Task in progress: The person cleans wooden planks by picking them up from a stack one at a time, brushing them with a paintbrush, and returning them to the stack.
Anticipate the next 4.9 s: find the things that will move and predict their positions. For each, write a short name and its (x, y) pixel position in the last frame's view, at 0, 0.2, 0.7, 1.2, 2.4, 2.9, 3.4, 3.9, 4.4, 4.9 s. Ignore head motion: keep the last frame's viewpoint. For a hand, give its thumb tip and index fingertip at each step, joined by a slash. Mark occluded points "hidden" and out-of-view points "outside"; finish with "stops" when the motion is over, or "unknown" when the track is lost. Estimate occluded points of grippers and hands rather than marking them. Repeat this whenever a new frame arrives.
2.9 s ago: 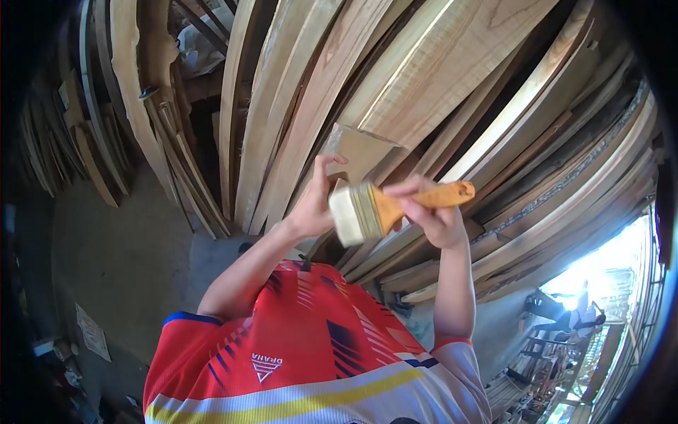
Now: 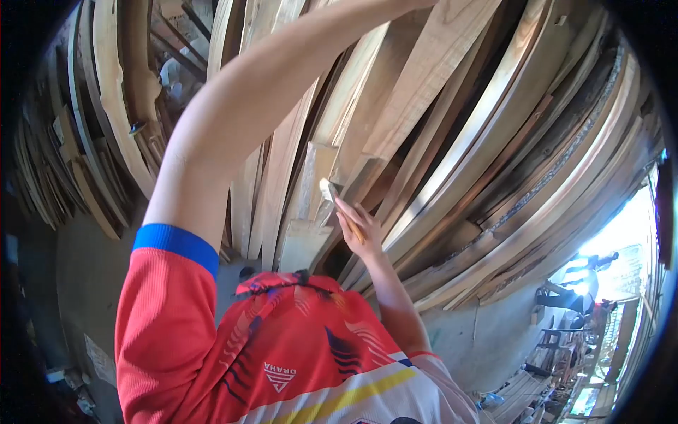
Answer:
paintbrush with orange handle: (341, 208) (340, 212) (334, 217) (318, 214) (396, 349) (462, 382) (518, 376) (529, 349) (543, 338) (551, 342)
long narrow wooden plank: (376, 93) (365, 67) (230, 103) (178, 190) (280, 380) (389, 387) (501, 361) (485, 344) (499, 330) (531, 347)
left hand: outside outside (212, 89)/(243, 95) (141, 182)/(178, 185) (235, 385)/(239, 388) (350, 415)/(339, 414) (501, 370)/(485, 367) (488, 344)/(480, 338) (503, 328)/(492, 328) (531, 355)/(528, 345)
right hand: (339, 214)/(339, 199) (341, 221)/(343, 206) (338, 215)/(337, 209) (325, 215)/(315, 214) (405, 347)/(396, 347) (467, 385)/(461, 381) (523, 378)/(517, 377) (533, 348)/(530, 349) (548, 338)/(546, 337) (554, 342)/(552, 343)

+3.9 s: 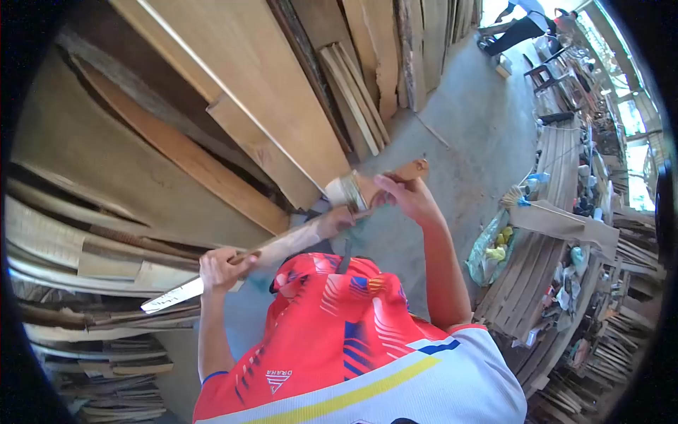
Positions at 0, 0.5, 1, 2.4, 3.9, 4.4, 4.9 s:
paintbrush with orange handle: (373, 188) (430, 121) (498, 98) (481, 84) (421, 129) (349, 313) (211, 359)
long narrow wooden plank: (260, 258) (304, 196) (448, 140) (384, 73) hidden hidden hidden
left hand: (257, 258)/(230, 266) (301, 191)/(281, 209) (460, 153)/(436, 144) (392, 69)/(386, 77) (445, 264)/(447, 261) (381, 364)/(381, 359) (273, 410)/(273, 405)
right hand: (383, 176)/(381, 183) (445, 109)/(440, 112) (504, 93)/(501, 97) (486, 79)/(485, 86) (425, 121)/(423, 126) (348, 315)/(344, 312) (211, 362)/(209, 359)

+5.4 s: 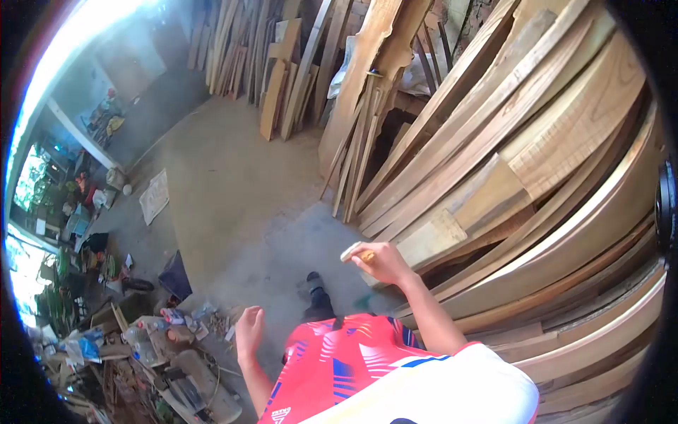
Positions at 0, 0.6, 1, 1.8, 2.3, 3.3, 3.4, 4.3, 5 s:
paintbrush with orange handle: (360, 253) (385, 153) (390, 106) (373, 133) (407, 147) (457, 239) (460, 243) (468, 234) (469, 233)
black round pad with yellow rim: (374, 74) (374, 74) (374, 74) (378, 74) (401, 82) (538, 158) (532, 163) (529, 173) (531, 176)
left hand: (260, 313)/(258, 310) (321, 133)/(317, 133) (321, 91)/(317, 94) (383, 71)/(376, 69) (403, 78)/(400, 76) (533, 164)/(539, 155) (530, 167)/(537, 159) (519, 169)/(528, 161) (533, 174)/(523, 161)
right hand: (355, 260)/(352, 257) (385, 151)/(386, 152) (387, 106)/(389, 107) (370, 131)/(373, 132) (402, 144)/(407, 146) (452, 236)/(455, 235) (457, 242)/(459, 241) (466, 232)/(467, 232) (466, 230)/(467, 230)

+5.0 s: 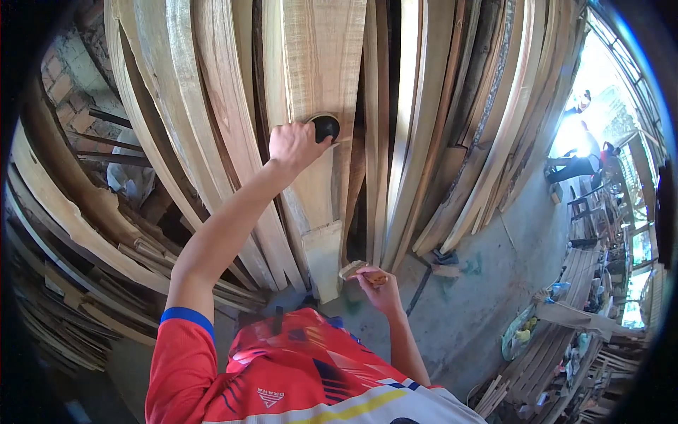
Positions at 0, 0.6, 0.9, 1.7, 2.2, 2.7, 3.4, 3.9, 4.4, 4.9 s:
paintbrush with orange handle: (364, 273) (364, 269) (361, 268) (270, 272) (218, 332) (255, 368) (381, 395) (412, 402) (450, 402) (482, 371)
short thin wooden slat: (192, 286) (192, 286) (192, 286) (192, 286) (192, 286) (176, 285) (226, 337) (298, 347) (423, 349) (428, 321)
left hand: (331, 140)/(304, 141) (328, 139)/(304, 140) (321, 154)/(299, 158) (136, 292)/(127, 291) (127, 254)/(115, 241) (120, 276)/(117, 274) (223, 392)/(220, 388) (317, 418)/(311, 407) (443, 387)/(439, 378) (462, 357)/(458, 350)
right hand: (360, 276)/(360, 273) (360, 272)/(359, 268) (358, 270)/(357, 267) (266, 275)/(268, 272) (216, 336)/(218, 331) (252, 371)/(253, 368) (378, 396)/(378, 394) (409, 403)/(410, 400) (449, 403)/(450, 400) (487, 373)/(484, 369)

